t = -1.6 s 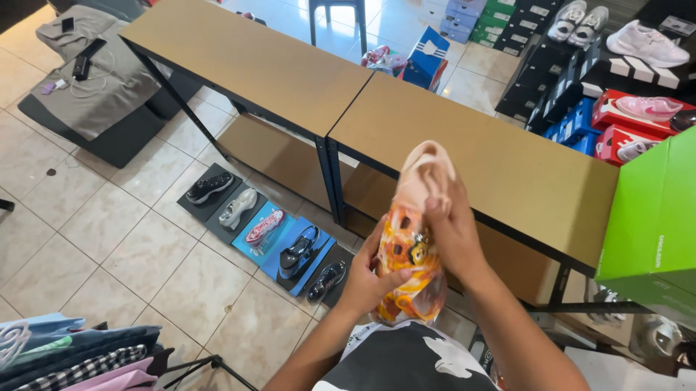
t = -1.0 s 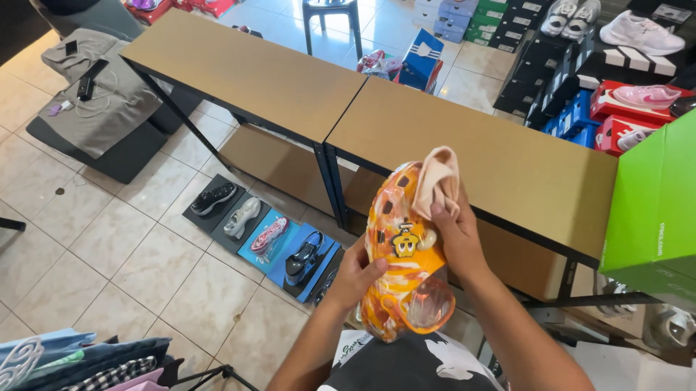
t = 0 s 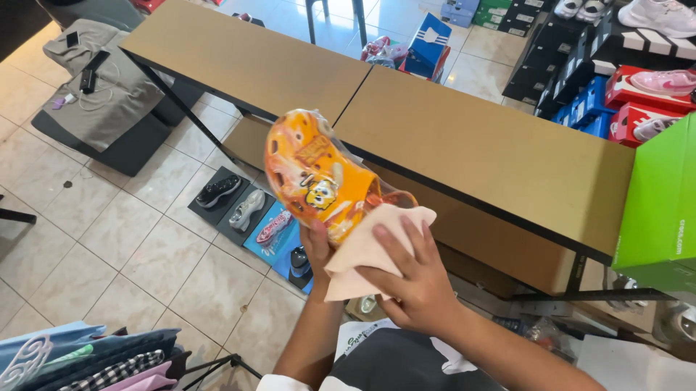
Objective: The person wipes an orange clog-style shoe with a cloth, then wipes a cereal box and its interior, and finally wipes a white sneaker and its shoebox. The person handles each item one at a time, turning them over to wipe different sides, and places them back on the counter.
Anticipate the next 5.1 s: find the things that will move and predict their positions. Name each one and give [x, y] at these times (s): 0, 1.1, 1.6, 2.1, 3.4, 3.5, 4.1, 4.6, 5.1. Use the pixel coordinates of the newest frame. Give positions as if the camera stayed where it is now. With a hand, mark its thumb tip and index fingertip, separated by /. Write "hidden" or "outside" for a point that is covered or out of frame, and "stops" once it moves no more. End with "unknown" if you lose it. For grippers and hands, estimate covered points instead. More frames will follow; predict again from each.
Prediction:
pale peach cloth: [370, 252] [388, 266] [432, 201] [461, 212] hidden hidden [418, 240] [405, 213] [455, 116]
orange plastic-wrapped clog: [332, 185] [317, 190] [355, 189] [421, 221] [433, 214] [437, 212] [404, 196] [373, 199] [373, 217]
left hand: [314, 224]/[316, 189] [279, 216]/[307, 182] [316, 213]/[335, 187] [376, 231]/[373, 188] [324, 244]/[348, 192] [322, 247]/[340, 191] [371, 286]/[356, 222] [346, 263]/[373, 230] [344, 265]/[360, 228]
right hand: [381, 292]/[363, 269] [404, 307]/[387, 291] [434, 229]/[410, 229] [453, 214]/[430, 203] [502, 192]/[471, 171] [509, 190]/[477, 170] [399, 275]/[401, 235] [419, 228]/[424, 215] [436, 166]/[440, 136]

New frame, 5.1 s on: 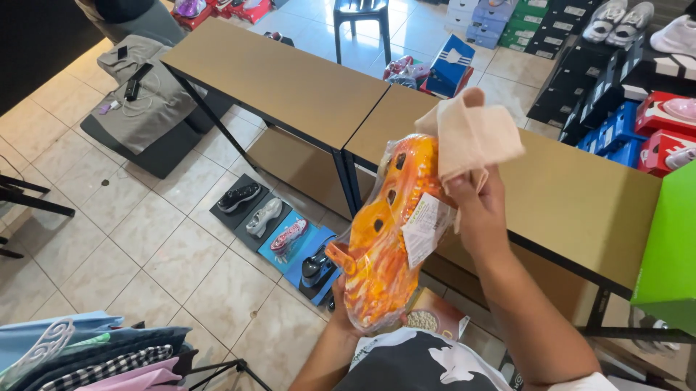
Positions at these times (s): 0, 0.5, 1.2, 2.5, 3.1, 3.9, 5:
pale peach cloth: [473, 136] [434, 257] [509, 162] [493, 216] [449, 213] [429, 245] [414, 243]
orange plastic-wrapped clog: [389, 230] [412, 213] [423, 202] [375, 222] [359, 232] [356, 231] [365, 236]
left hand: [358, 275]/[377, 240] [375, 282]/[363, 231] [419, 285]/[367, 236] [279, 193]/[294, 178] [287, 190]/[297, 183] [309, 236]/[332, 214] [323, 234]/[336, 216]
right hand: [452, 183]/[458, 155] [444, 219]/[419, 207] [478, 195]/[483, 170] [488, 246]/[470, 209] [449, 241]/[443, 227] [417, 277]/[419, 255] [403, 260]/[414, 225]

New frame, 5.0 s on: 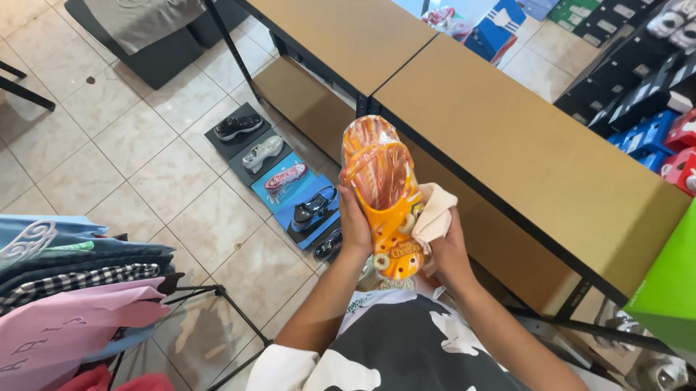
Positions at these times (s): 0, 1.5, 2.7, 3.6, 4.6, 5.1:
pale peach cloth: [433, 215] [472, 179] [469, 194] [473, 186] [539, 259] [570, 178]
orange plastic-wrapped clog: [384, 198] [416, 207] [427, 194] [409, 196] [455, 218] [489, 148]
left hand: [342, 188]/[356, 170] [376, 196]/[395, 178] [432, 232]/[411, 171] [382, 195]/[390, 170] [385, 144]/[404, 133] [427, 161]/[421, 156]
right hand: [418, 229]/[436, 196] [427, 231]/[449, 180] [451, 208]/[477, 172] [457, 186]/[467, 141] [492, 235]/[503, 212] [481, 181]/[490, 158]

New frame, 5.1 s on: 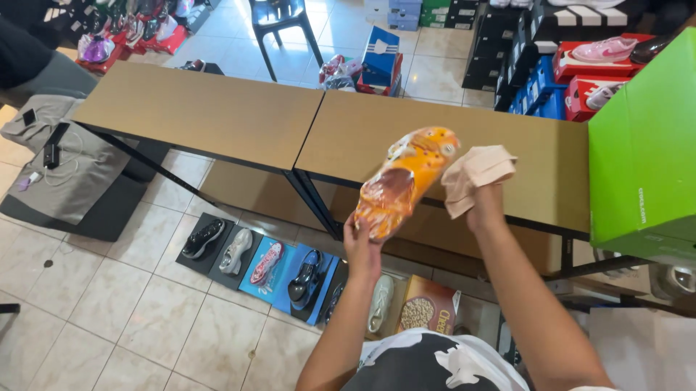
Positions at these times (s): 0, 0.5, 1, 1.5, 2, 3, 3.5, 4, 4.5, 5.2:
pale peach cloth: [476, 176] [408, 182] [420, 182] [407, 214] [428, 312] [389, 282] [408, 283] [453, 309] [632, 204] [662, 135]
orange plastic-wrapped clog: [405, 180] [390, 140] [395, 137] [455, 154] stops
orange Cheerios box: [427, 308] [427, 308] [427, 308] [427, 308] [427, 308] [354, 335] [371, 336] [369, 344] [545, 244] [658, 163]
left hand: [361, 216]/[357, 212] [372, 162]/[362, 170] [382, 185]/[374, 176] [372, 219]/[370, 208] [370, 346]/[370, 343] [374, 352]/[369, 360] [389, 357]/[388, 363] [349, 348]/[338, 359] [439, 274]/[396, 245] [578, 253]/[526, 214]
right hand: [412, 212]/[410, 189] [405, 194]/[402, 180] [415, 189]/[417, 170] [405, 234]/[404, 206] [427, 317]/[424, 307] [387, 294]/[387, 281] [402, 295]/[412, 278] [440, 323]/[457, 310] [624, 223]/[616, 205] [677, 153]/outside

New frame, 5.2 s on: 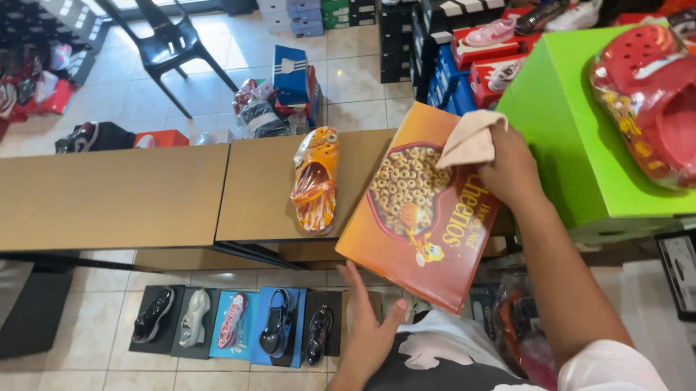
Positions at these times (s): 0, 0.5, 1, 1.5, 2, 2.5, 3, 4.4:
pale peach cloth: [470, 139] [445, 228] [456, 172] [410, 121] [424, 88] [426, 90] [419, 206] [368, 202]
orange Cheerios box: [424, 206] [434, 191] [432, 190] [424, 185] stops
left hand: [403, 304]/[348, 265] [404, 274]/[391, 245] [417, 283]/[411, 234] [419, 281]/[414, 234] [419, 268]/[411, 227] [411, 275]/[406, 237] [410, 264]/[400, 229] [372, 232]/[344, 211]
right hand: [487, 157]/[495, 121] [455, 248]/[450, 222] [461, 196]/[467, 170] [408, 141]/[419, 119] [427, 94]/[441, 93] [415, 95]/[439, 109] [409, 199]/[418, 186] [378, 211]/[355, 202]

